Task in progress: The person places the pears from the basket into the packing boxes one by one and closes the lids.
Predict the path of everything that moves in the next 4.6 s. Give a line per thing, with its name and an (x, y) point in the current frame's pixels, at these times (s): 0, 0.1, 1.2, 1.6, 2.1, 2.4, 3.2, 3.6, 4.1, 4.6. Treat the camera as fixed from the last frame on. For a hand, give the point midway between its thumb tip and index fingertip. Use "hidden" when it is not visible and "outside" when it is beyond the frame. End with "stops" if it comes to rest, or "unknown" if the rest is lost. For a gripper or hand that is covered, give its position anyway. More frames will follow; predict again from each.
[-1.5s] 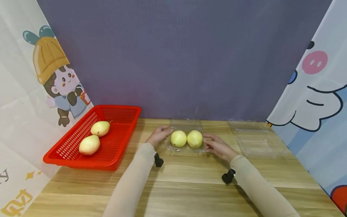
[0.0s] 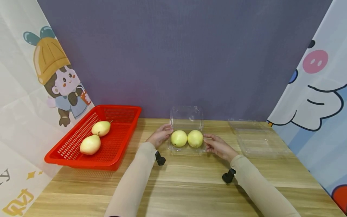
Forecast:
left hand: (173, 128) (173, 128) (173, 125) (174, 122) (172, 120) (170, 120) (172, 125) (170, 129) stops

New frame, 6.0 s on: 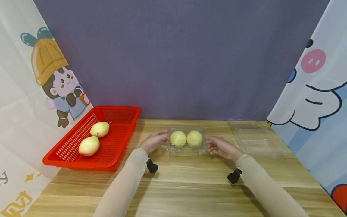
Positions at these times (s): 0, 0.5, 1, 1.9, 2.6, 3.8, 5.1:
left hand: (169, 135) (169, 135) (169, 135) (169, 140) (170, 146) stops
right hand: (208, 140) (208, 147) (206, 152) stops

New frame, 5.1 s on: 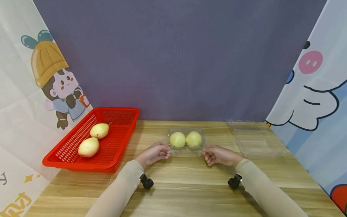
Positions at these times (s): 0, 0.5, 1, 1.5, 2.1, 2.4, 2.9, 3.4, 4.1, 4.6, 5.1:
left hand: (170, 149) (170, 149) (170, 150) (170, 149) (168, 142) (171, 140) (179, 141) (181, 144) (181, 143) unknown
right hand: (206, 154) (205, 154) (205, 154) (205, 154) (205, 154) (205, 154) (205, 154) (205, 154) (207, 150) (203, 142) (195, 146)

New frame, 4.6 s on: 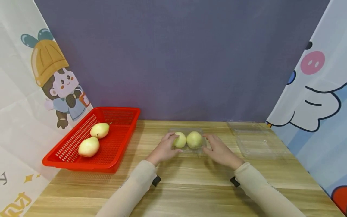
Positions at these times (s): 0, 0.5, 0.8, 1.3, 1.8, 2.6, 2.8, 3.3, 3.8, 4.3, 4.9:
clear plastic clamshell box with two pears: (187, 140) (186, 140) (186, 140) (186, 140) (181, 138) (172, 135) (170, 134) (167, 133) (163, 131) (161, 129) (159, 126)
right hand: (204, 142) (196, 146) (196, 146) (195, 146) (191, 144) (180, 140) (178, 139) (174, 138) (170, 136) (167, 134) (166, 130)

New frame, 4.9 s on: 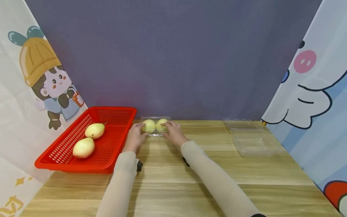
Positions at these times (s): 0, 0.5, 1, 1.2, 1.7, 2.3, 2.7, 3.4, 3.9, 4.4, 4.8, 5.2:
left hand: (146, 129) (146, 127) (146, 127) (146, 127) (147, 126) (153, 127) (155, 132) (162, 134) (171, 136) (181, 139) (190, 141) (196, 143)
right hand: (162, 130) (163, 127) (163, 127) (163, 127) (165, 127) (165, 129) (170, 133) (184, 136) (198, 136) (214, 133) (231, 133) (247, 135)

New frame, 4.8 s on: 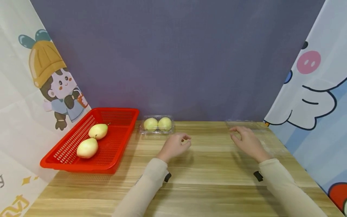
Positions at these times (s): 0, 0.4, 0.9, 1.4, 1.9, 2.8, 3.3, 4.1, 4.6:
empty clear plastic clamshell box: (253, 138) (253, 138) (253, 138) (253, 138) (249, 138) (242, 138) (236, 137) (227, 137) (223, 137)
left hand: (192, 141) (198, 143) (205, 146) (213, 149) (217, 151) (219, 147) (221, 144) (217, 143) (213, 143)
right hand: (233, 134) (249, 136) (269, 136) (279, 140) unknown

